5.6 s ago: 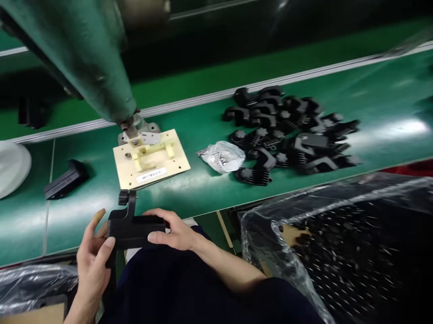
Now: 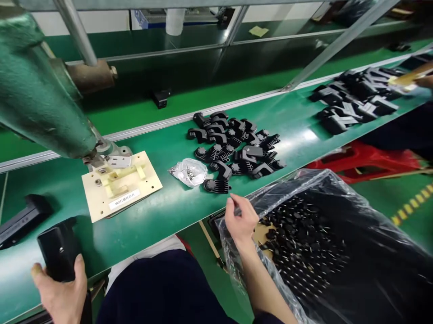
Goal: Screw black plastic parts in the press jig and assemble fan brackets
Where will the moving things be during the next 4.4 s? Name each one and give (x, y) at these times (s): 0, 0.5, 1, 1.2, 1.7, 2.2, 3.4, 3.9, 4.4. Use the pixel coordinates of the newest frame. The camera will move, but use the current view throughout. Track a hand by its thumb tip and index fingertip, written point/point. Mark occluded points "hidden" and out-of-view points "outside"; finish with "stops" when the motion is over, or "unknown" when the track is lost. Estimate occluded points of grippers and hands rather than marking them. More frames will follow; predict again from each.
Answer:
black rectangular plastic housing: (60, 250) (65, 233) stops
black curved bracket arm with knob: (217, 185) (211, 189) (213, 199) (210, 209) (152, 227) (143, 237) (110, 241) (119, 249) (114, 278)
left hand: (84, 250)/(39, 258) (88, 258)/(40, 263) (135, 263)/(142, 256) (143, 261)/(151, 255) (133, 248)/(135, 239) (136, 245)/(132, 231) (106, 240)/(109, 228) (112, 244)/(119, 233) (123, 283)/(103, 251)
right hand: (231, 200)/(228, 194) (206, 192)/(209, 180) (203, 197)/(211, 188) (202, 202)/(203, 198) (158, 207)/(142, 216) (147, 218)/(136, 219) (184, 171)/(185, 170) (119, 248)/(114, 228) (128, 280)/(123, 279)

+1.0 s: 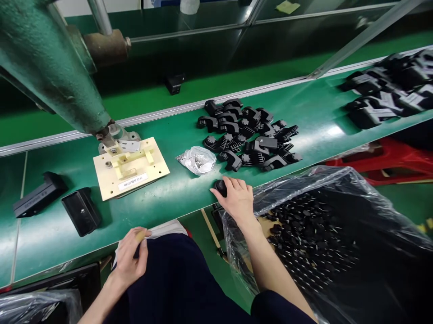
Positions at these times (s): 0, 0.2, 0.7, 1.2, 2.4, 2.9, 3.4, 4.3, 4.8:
black rectangular plastic housing: (81, 212) (81, 212) (81, 212) (81, 212) (81, 212) (81, 212) (81, 212) (70, 268) (83, 271)
black curved bracket arm with knob: (221, 188) (218, 196) (160, 208) (152, 217) (122, 218) (129, 226) (125, 249) (144, 219) (142, 212)
left hand: (143, 239)/(150, 234) (151, 239)/(158, 234) (142, 225)/(144, 218) (146, 223)/(141, 212) (118, 217)/(120, 207) (123, 220)/(129, 212) (133, 254)/(115, 225) (38, 268)/(81, 244) unknown
right hand: (211, 186)/(220, 178) (211, 189)/(212, 187) (167, 190)/(151, 198) (156, 200)/(145, 201) (193, 159)/(194, 158) (130, 224)/(124, 207) (137, 253)/(132, 252) (148, 203)/(137, 225) (135, 228)/(136, 218)

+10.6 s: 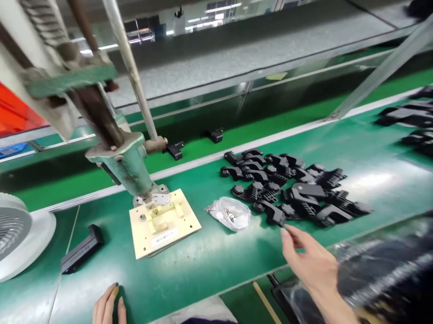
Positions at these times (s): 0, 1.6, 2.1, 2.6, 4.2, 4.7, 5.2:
black rectangular plastic housing: (82, 250) (82, 250) (82, 250) (77, 258) (78, 263) stops
left hand: (119, 293)/(120, 287) (106, 294)/(111, 280) (70, 265)/(72, 253) (79, 259)/(73, 262) unknown

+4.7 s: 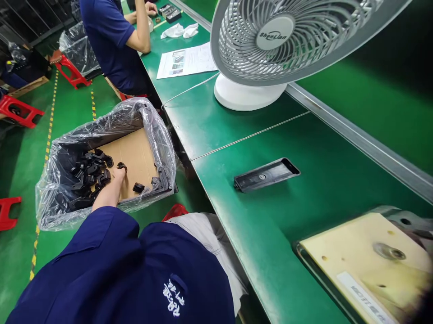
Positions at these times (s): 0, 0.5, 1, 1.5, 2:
black curved ribbed bracket arm: (122, 168) (163, 164) (209, 248) (215, 256) (225, 262)
left hand: (130, 157)/(129, 157) (153, 159)/(162, 160) (234, 247)/(242, 249) (246, 269)/(252, 261) (252, 277)/(264, 266)

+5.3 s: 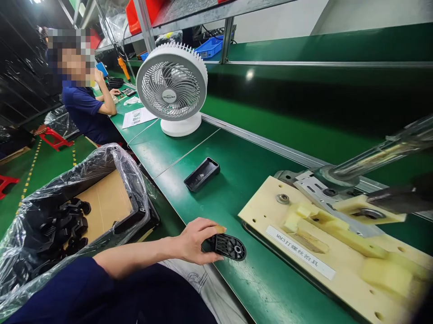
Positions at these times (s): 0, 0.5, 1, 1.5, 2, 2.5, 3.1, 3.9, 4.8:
black curved ribbed bracket arm: (227, 247) (210, 230) (200, 232) (191, 242) (194, 254) (197, 270) (189, 281) (206, 266) (183, 260)
black knob screw: hidden hidden outside (217, 269) (207, 271) (213, 281) (192, 275) (203, 249) hidden
left hand: (221, 260)/(224, 230) (208, 240)/(207, 213) (196, 241)/(196, 216) (185, 251)/(190, 230) (184, 259)/(196, 247) (184, 284)/(193, 256) (185, 257)/(190, 250) (197, 247)/(199, 232) (189, 250)/(192, 237)

